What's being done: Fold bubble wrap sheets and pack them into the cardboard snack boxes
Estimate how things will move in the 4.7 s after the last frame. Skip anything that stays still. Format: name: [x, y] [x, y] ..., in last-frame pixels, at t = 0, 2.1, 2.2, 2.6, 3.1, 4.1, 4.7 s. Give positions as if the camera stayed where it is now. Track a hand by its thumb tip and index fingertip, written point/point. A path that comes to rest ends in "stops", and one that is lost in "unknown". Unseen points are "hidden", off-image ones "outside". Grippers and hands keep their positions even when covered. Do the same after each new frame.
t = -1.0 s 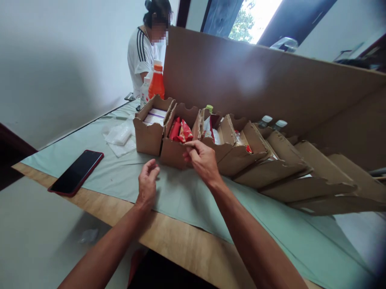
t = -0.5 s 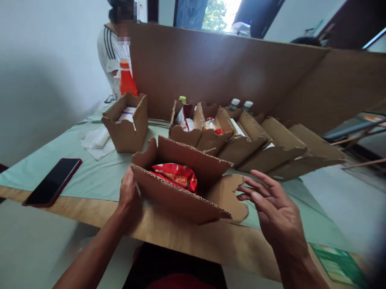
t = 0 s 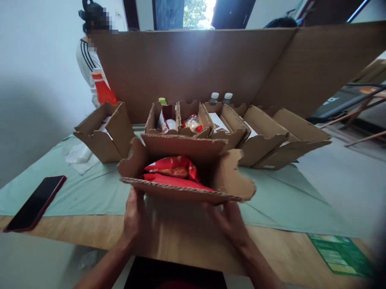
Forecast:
cardboard box of red snack bags: [184, 173] [200, 161] stops
bubble wrap sheet: [78, 153] [67, 153] [76, 170] [172, 218] [178, 223] [199, 229] [201, 226]
left hand: [140, 184]/[147, 172] [72, 166]/[69, 162] [77, 183]/[72, 177] [193, 278]/[195, 234] [161, 227]/[166, 225] [162, 230]/[166, 230] [162, 230]/[167, 229]

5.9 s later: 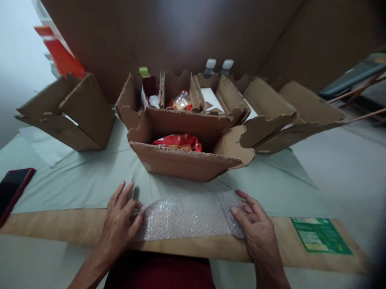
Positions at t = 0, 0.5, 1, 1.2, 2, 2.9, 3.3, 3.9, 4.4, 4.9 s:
bubble wrap sheet: [188, 216] [149, 212] [135, 204] [134, 201] [128, 183] [125, 194] [124, 194] [125, 192] [135, 213] [169, 239]
left hand: [139, 210]/[140, 209] [107, 174]/[111, 164] [101, 212]/[116, 200] [105, 253]/[118, 223] [111, 219]/[103, 199] [108, 221]/[113, 207] [112, 217]/[110, 201] [96, 213]/[98, 203] [124, 224]/[126, 216] [144, 197]/[142, 169]
right hand: [232, 204]/[234, 192] [188, 231]/[195, 205] [148, 248]/[141, 244] [149, 226]/[145, 224] [140, 210]/[133, 210] [133, 211]/[128, 205] [135, 208]/[127, 203] [131, 199]/[124, 194] [134, 227]/[133, 206] [171, 234]/[169, 230]

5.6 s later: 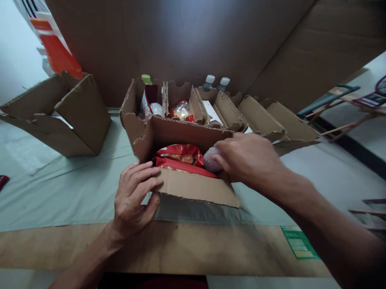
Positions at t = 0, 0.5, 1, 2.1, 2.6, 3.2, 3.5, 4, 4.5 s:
cardboard box of red snack bags: [187, 165] [184, 164] [190, 162] [170, 183] [117, 200] [115, 172] [114, 163] [99, 132] [103, 117]
bubble wrap sheet: [212, 159] [213, 161] [214, 161] [200, 185] [147, 208] [127, 193] [121, 185] [105, 140] hidden
left hand: [155, 185]/[163, 182] [150, 177]/[149, 160] [162, 174]/[148, 148] [122, 211]/[111, 181] [73, 219]/[47, 197] [108, 228]/[75, 188] [102, 209]/[79, 176] [94, 162]/[90, 156] [119, 163]/[119, 146]
right hand: [218, 155]/[223, 158] [219, 155]/[210, 151] [213, 182]/[216, 172] [188, 220]/[194, 204] [160, 218]/[159, 197] [141, 208]/[138, 205] [140, 201]/[134, 194] [138, 191]/[131, 176] [138, 193]/[130, 181]

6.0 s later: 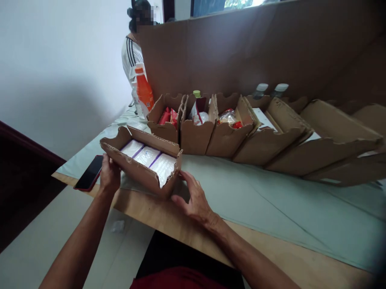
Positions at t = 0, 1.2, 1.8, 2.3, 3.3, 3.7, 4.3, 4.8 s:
cardboard box of white and purple packs: [145, 163] [213, 150] [202, 150] stops
bubble wrap sheet: hidden [120, 141] [185, 189] [213, 201] [207, 201] [215, 216] [213, 200] [214, 201]
left hand: [113, 153]/[116, 148] [124, 150]/[126, 151] [210, 207]/[212, 204] [200, 212]/[209, 208] [190, 219]/[193, 204] [178, 200]/[183, 193] [184, 195]/[188, 194] [183, 192]/[187, 187]
right hand: [173, 196]/[179, 170] [218, 176]/[224, 175] [234, 202]/[228, 187] [253, 203]/[252, 191] [245, 221]/[231, 213] [257, 205]/[250, 201] [202, 205]/[193, 197] [251, 202]/[246, 191]

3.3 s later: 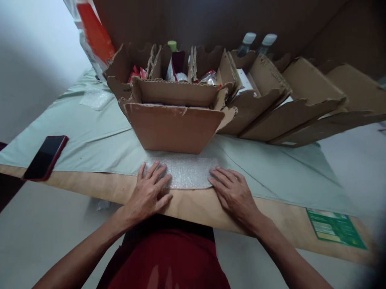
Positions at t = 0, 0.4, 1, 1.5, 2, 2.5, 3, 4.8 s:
bubble wrap sheet: [184, 173] [190, 186] [190, 171] [191, 172] [188, 177] [189, 182] [190, 186] [175, 102]
left hand: [168, 191]/[171, 177] [153, 176]/[158, 168] [162, 169]/[166, 168] [160, 167]/[164, 161] [156, 171]/[153, 157] [159, 183]/[161, 176] [158, 188]/[168, 186] [171, 95]/[147, 105]
right hand: [218, 186]/[206, 180] [230, 171]/[224, 168] [180, 177]/[171, 171] [225, 168]/[222, 159] [222, 170]/[222, 164] [224, 180]/[218, 180] [221, 187]/[213, 180] [177, 97]/[196, 116]

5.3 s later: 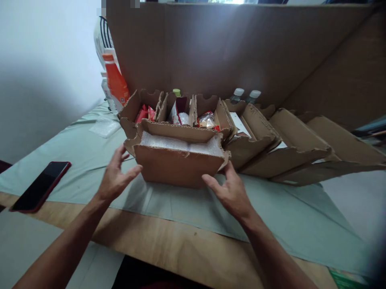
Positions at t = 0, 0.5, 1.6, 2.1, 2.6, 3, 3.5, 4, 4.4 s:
cardboard box of white and purple packs: [178, 157] [160, 183] [136, 184] [80, 171] [101, 140] [112, 124] [120, 119] stops
bubble wrap sheet: [180, 145] [162, 175] [133, 176] [74, 170] [100, 134] [114, 115] [121, 108] stops
left hand: [141, 165]/[132, 145] [132, 201]/[124, 187] [114, 214]/[94, 197] [93, 217]/[23, 212] unknown
right hand: [204, 172]/[211, 155] [192, 200]/[206, 170] [166, 189]/[174, 163] [116, 157]/[122, 140] [127, 175]/[124, 167] [129, 175]/[125, 173] [130, 174]/[125, 173] stops

